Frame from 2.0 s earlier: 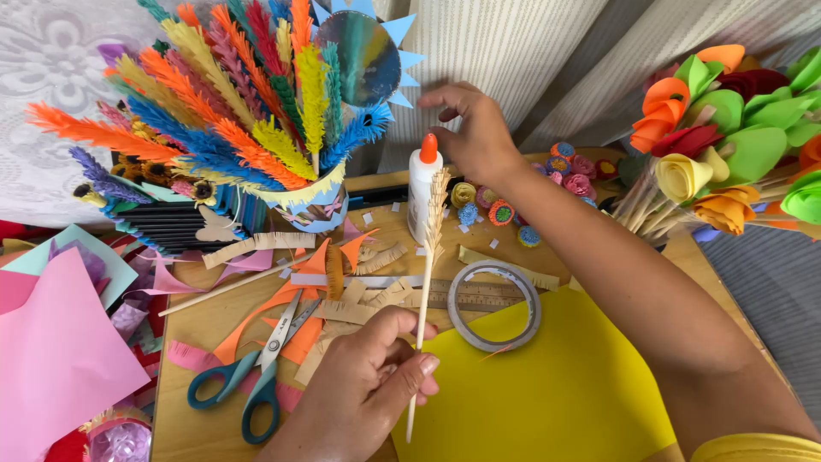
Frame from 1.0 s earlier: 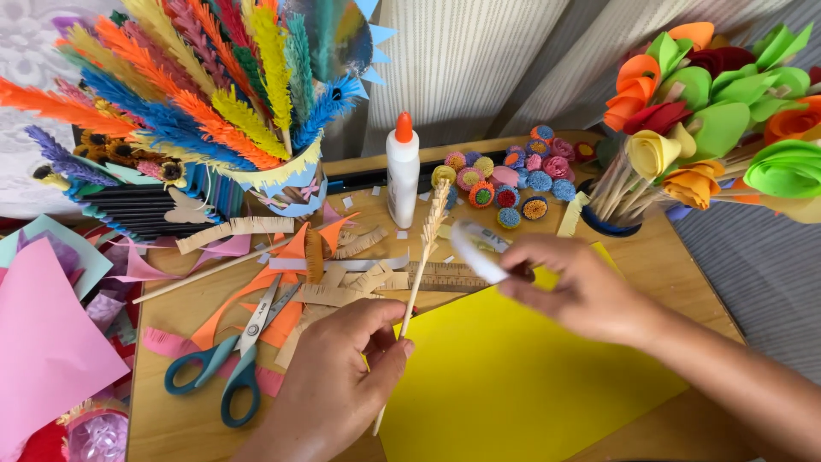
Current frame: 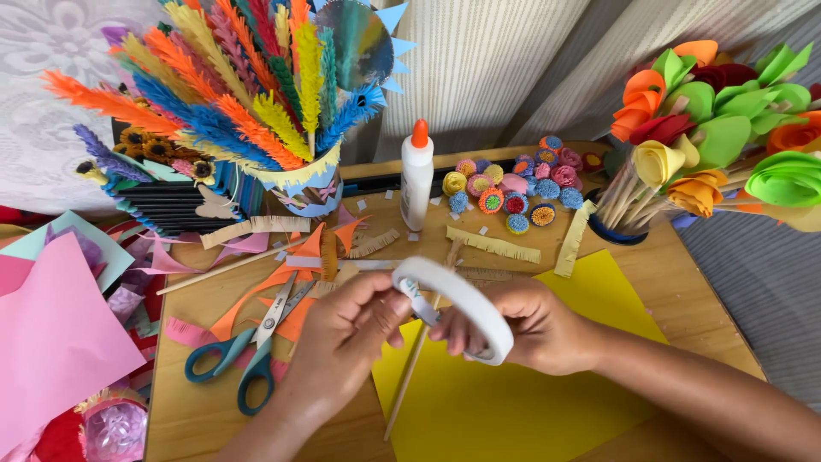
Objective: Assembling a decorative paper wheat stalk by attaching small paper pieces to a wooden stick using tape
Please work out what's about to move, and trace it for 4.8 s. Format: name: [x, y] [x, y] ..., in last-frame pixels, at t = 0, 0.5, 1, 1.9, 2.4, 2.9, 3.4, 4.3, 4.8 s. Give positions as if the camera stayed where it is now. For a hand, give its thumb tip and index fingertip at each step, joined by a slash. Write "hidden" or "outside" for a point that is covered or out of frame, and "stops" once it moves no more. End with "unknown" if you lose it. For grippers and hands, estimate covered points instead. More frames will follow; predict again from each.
white tape roll: [453, 309] [427, 262] [436, 274] [422, 275] [416, 277] [410, 287] [414, 290] [418, 291] [424, 286]
left hand: [407, 304]/[420, 288] [380, 296]/[366, 283] [400, 319]/[389, 304] [399, 323]/[404, 323] [421, 331]/[399, 333] [270, 333]/[279, 321] [391, 252]/[400, 254] [399, 251]/[412, 253] [369, 259]/[376, 269]
right hand: [468, 357]/[467, 355] [496, 275]/[479, 235] [487, 274]/[482, 239] [463, 296]/[461, 251] [442, 274]/[444, 248] [412, 290]/[413, 246] [417, 293]/[421, 246] [412, 303]/[425, 247] [420, 294]/[431, 243]

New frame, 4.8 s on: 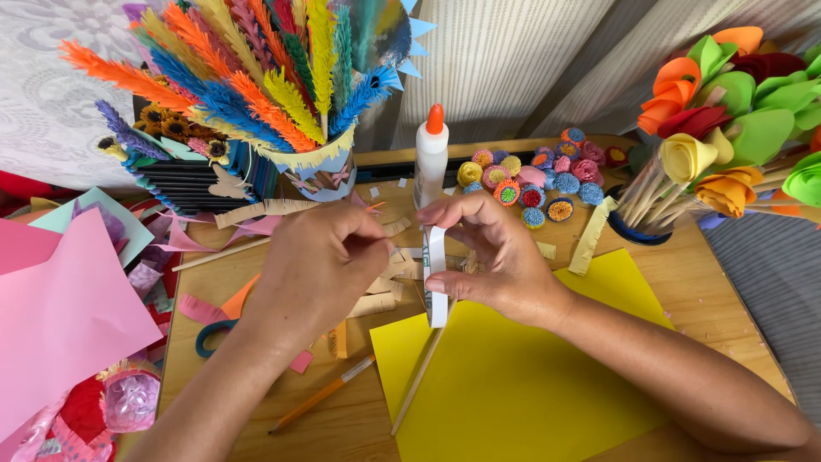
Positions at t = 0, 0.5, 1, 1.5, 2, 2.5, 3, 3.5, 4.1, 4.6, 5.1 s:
teal-handled scissors: [218, 336] [267, 321] [247, 322] [303, 284] [372, 248] [382, 245] [380, 245] [376, 252] [312, 285] [327, 285] [327, 285]
left hand: [381, 246]/[388, 256] [267, 348]/[245, 345] [229, 363]/[206, 361] [243, 333]/[282, 246] [313, 274]/[340, 253] [329, 274]/[366, 221] [312, 272]/[315, 278] [316, 295]/[313, 289] [284, 337]/[262, 309] [422, 215]/[421, 217] [422, 221]/[416, 232]
right hand: [431, 284]/[444, 232] [431, 285]/[442, 230] [432, 284]/[440, 226] [433, 288]/[438, 230] [432, 290]/[439, 232] [432, 289]/[440, 233] [433, 290]/[440, 231] [433, 291]/[446, 236] [437, 284]/[444, 216] [434, 287]/[440, 222] [441, 274]/[445, 191]

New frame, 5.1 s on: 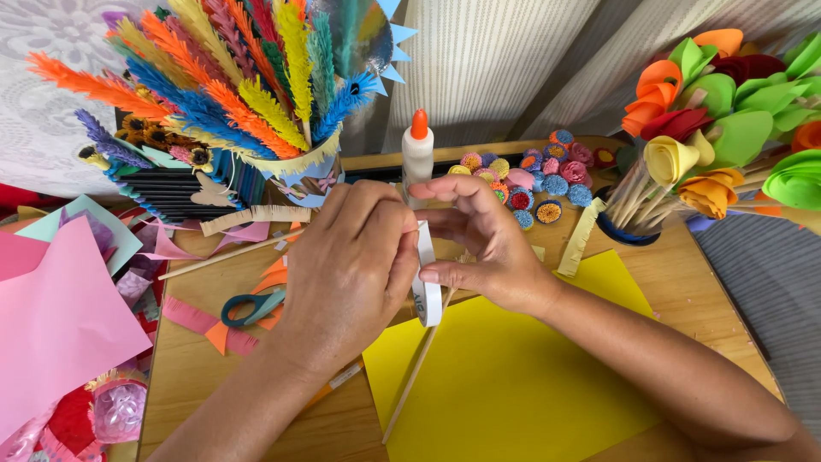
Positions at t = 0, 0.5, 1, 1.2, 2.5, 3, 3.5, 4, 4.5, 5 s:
paper wheat stalk on wooden stick: [426, 345] [426, 345] [426, 345] [426, 345] [492, 305] [484, 312] [482, 318] [481, 322] stops
white tape roll: [426, 276] [410, 257] [309, 292] [318, 285] stops
left hand: [404, 226]/[398, 237] [420, 287]/[388, 225] [267, 289]/[232, 244] [338, 296]/[316, 275] [483, 312]/[472, 297] [476, 311]/[470, 318] [470, 311]/[468, 319] [470, 311]/[466, 320] [477, 315]/[466, 320] [477, 319]/[463, 325]
right hand: [425, 278]/[428, 195] [425, 268]/[428, 192] [458, 229]/[467, 221] [469, 236]/[459, 234] [490, 309]/[499, 277] [481, 327]/[490, 297] [480, 333]/[487, 302] [482, 330]/[487, 305] [477, 342]/[484, 308] [477, 347]/[487, 314]

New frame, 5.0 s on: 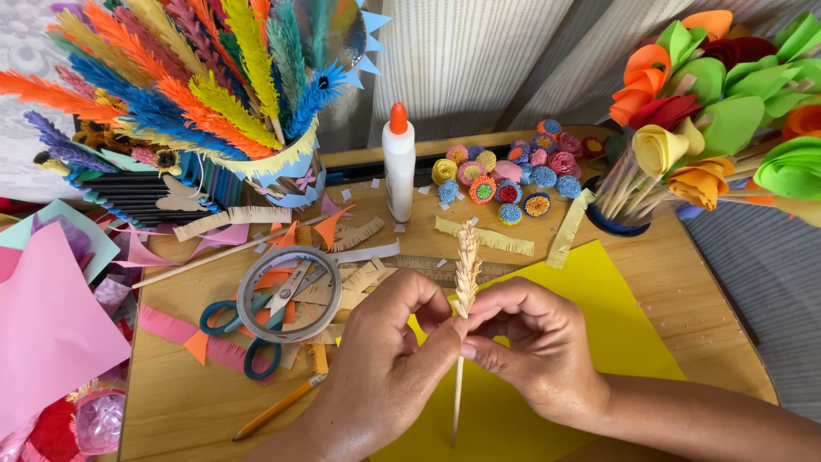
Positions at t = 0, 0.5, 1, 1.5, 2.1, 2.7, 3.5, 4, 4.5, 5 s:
paper wheat stalk on wooden stick: [462, 334] [465, 329] [480, 325] [485, 324] [486, 327] [489, 329] [495, 331] [508, 307] stops
left hand: [459, 323]/[446, 329] [464, 316]/[456, 321] [470, 322]/[459, 326] [473, 320]/[472, 328] [474, 328]/[473, 337] [479, 326]/[475, 341] [481, 318]/[436, 329] [516, 388]/[529, 373] [522, 398]/[517, 413] [505, 385]/[476, 403]
right hand: [461, 350]/[471, 317] [468, 346]/[471, 308] [487, 320]/[481, 309] [493, 316]/[490, 306] [491, 320]/[493, 309] [496, 322]/[494, 312] [501, 329]/[472, 315] [513, 296]/[503, 313] [513, 285]/[501, 297] [516, 285]/[502, 294]

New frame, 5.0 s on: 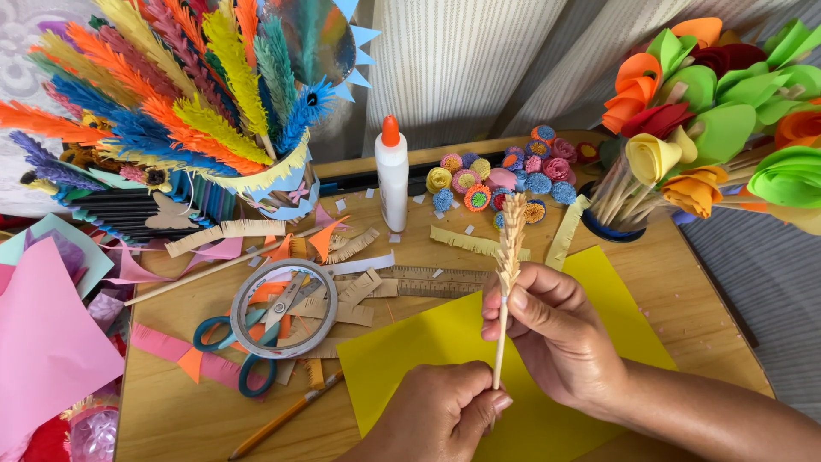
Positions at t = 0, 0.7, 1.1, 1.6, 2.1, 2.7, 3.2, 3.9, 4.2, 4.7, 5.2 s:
paper wheat stalk on wooden stick: [503, 314] [480, 306] [435, 323] [414, 306] [409, 303] [406, 303] [418, 301] [437, 288] [438, 293] stops
fringed beige paper strip: [226, 230] [226, 230] [226, 230] [226, 230] [226, 230] [226, 230] [226, 230] [226, 230] [226, 230] [270, 271] [329, 326]
left hand: [504, 397]/[475, 417] [448, 340]/[454, 340] [413, 324]/[422, 325] [388, 310]/[400, 310] [392, 309]/[401, 310] [389, 308]/[399, 315] [385, 309]/[399, 310] [168, 288]/[160, 306] [211, 260]/[190, 297] [229, 259]/[243, 248] [345, 303]/[334, 307]
right hand: [512, 297]/[499, 306] [483, 323]/[475, 289] [444, 350]/[435, 311] [422, 326]/[419, 301] [418, 328]/[415, 305] [418, 328]/[416, 308] [433, 315]/[417, 287] [443, 291]/[419, 270] [442, 296]/[421, 275] [431, 306]/[417, 287] [437, 301]/[420, 283]

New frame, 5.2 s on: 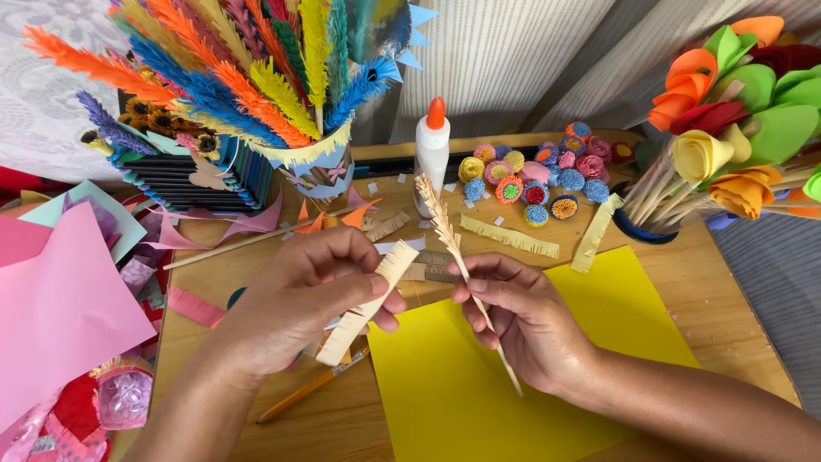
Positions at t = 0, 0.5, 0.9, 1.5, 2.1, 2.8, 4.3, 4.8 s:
paper wheat stalk on wooden stick: [468, 284] [493, 282] [510, 275] [528, 257] [542, 253] [560, 246] [550, 254] [547, 258]
fringed beige paper strip: [367, 302] [413, 276] [435, 286] [424, 291] [445, 254] [467, 301] [464, 291] [451, 286]
left hand: [385, 281]/[373, 284] [410, 292]/[418, 283] [415, 275]/[424, 295] [402, 257]/[398, 265] [427, 264]/[436, 244] [473, 265]/[477, 277] [449, 290]/[451, 302] [464, 287]/[463, 275]
right hand: [471, 286]/[454, 268] [480, 283]/[461, 263] [467, 298]/[452, 281] [489, 269]/[471, 250] [521, 254]/[486, 245] [543, 247]/[504, 244] [490, 291]/[489, 286] [483, 283]/[475, 271]

